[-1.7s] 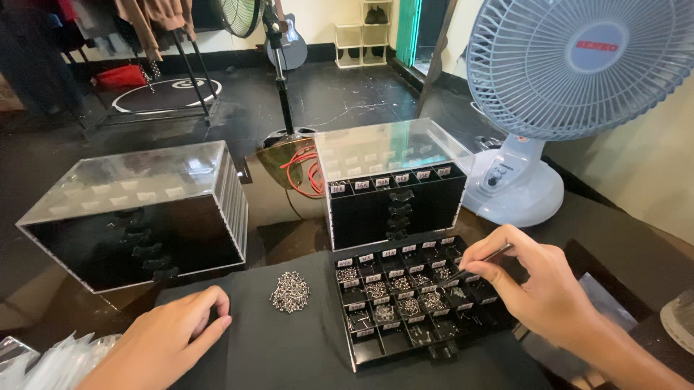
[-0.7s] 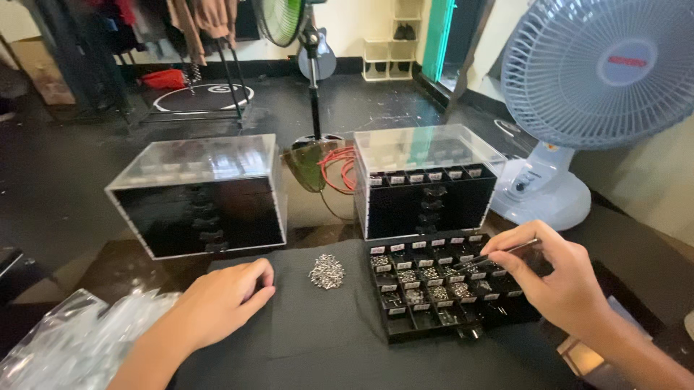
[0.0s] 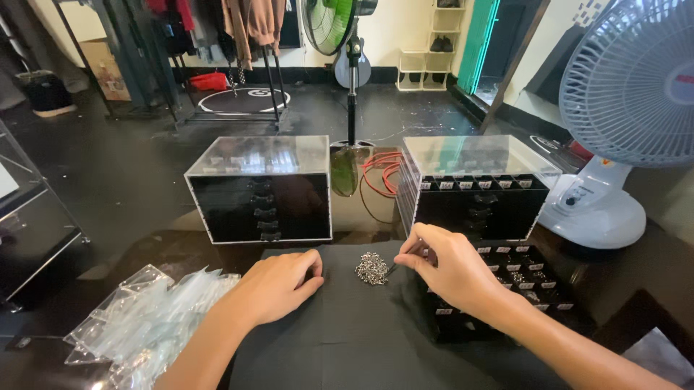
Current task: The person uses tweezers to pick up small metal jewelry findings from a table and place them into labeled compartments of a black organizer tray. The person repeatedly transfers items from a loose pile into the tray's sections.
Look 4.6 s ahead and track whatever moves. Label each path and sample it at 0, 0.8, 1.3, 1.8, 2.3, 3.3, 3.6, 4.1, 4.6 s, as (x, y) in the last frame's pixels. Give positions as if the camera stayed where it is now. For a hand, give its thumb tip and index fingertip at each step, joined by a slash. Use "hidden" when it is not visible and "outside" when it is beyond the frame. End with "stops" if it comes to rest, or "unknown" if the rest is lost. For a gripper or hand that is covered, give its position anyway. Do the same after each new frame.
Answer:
metal tweezers: (403, 260) (516, 252) (553, 270) (408, 259) (403, 266) (548, 282) (539, 264) (411, 257) (408, 264)
right hand: (398, 261)/(411, 264) (509, 251)/(512, 252) (544, 268)/(550, 271) (406, 259)/(417, 264) (396, 267)/(410, 272) (544, 274)/(549, 279) (535, 260)/(543, 263) (409, 258)/(418, 260) (409, 262)/(413, 262)

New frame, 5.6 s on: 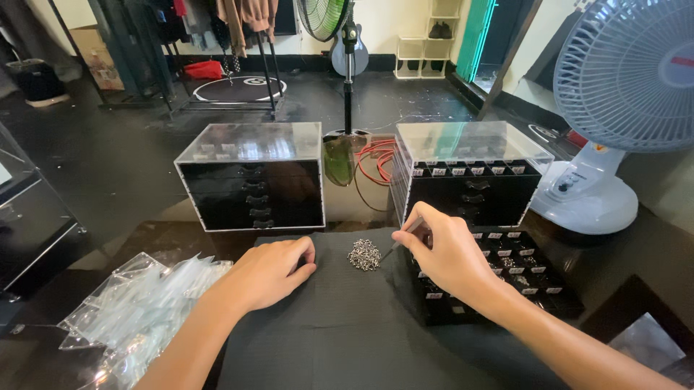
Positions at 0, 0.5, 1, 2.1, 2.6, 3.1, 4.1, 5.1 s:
metal tweezers: (400, 241) (401, 243) (524, 236) (391, 247) (393, 249) (514, 247) (401, 238) (393, 248)
right hand: (401, 242)/(403, 244) (400, 242)/(403, 243) (522, 226)/(531, 232) (390, 245)/(396, 243) (391, 246)/(396, 245) (514, 230)/(520, 237) (401, 236)/(406, 235) (398, 245)/(399, 245)

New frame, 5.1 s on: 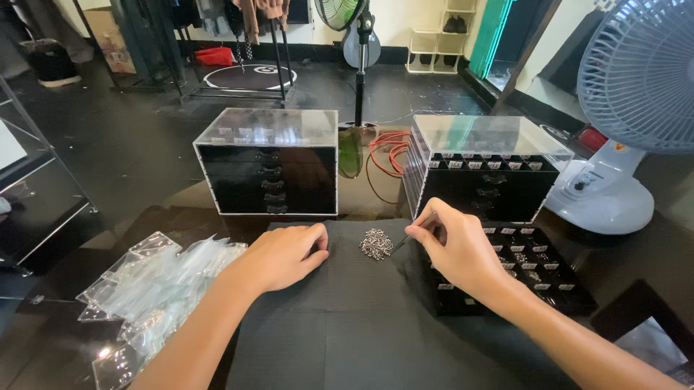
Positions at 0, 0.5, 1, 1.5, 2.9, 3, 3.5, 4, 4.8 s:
metal tweezers: (410, 236) (413, 234) (543, 239) (532, 233) (405, 238) (405, 238) (406, 238) (422, 232) (549, 267)
right hand: (415, 233)/(416, 233) (415, 231)/(420, 231) (539, 231)/(544, 235) (525, 231)/(530, 233) (409, 232)/(411, 232) (409, 232)/(412, 231) (409, 234)/(412, 233) (425, 228)/(427, 224) (549, 258)/(550, 261)

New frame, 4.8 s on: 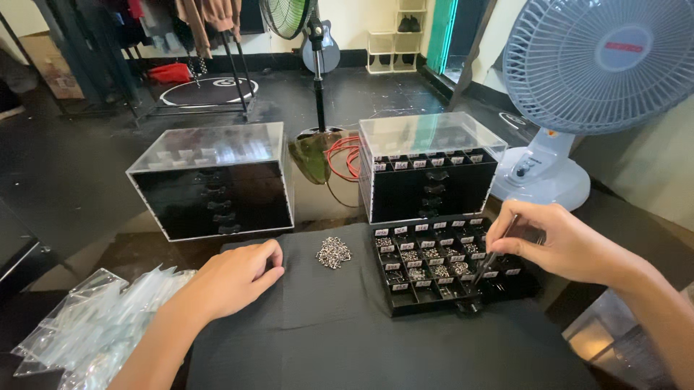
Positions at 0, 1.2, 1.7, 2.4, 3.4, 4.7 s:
metal tweezers: (494, 252) (359, 237) (488, 226) (461, 232) (360, 238) (436, 247)
right hand: (494, 244)/(495, 246) (363, 234)/(366, 231) (489, 215)/(492, 221) (449, 240)/(451, 238) (363, 239)/(369, 237) (434, 248)/(451, 245)

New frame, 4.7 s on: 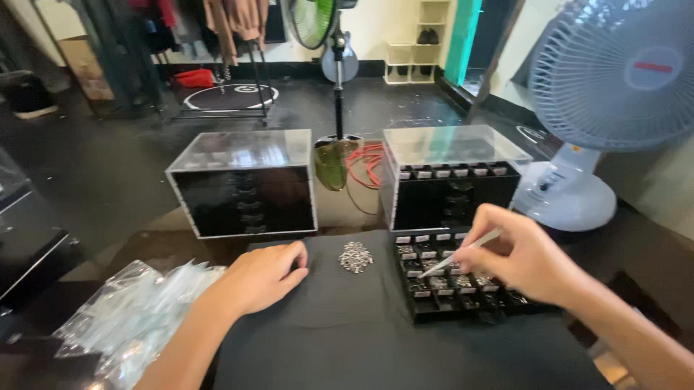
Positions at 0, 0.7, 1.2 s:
metal tweezers: (459, 255) (389, 265) (390, 262)
right hand: (457, 255)/(474, 253) (394, 269)/(394, 273) (396, 266)/(400, 269)

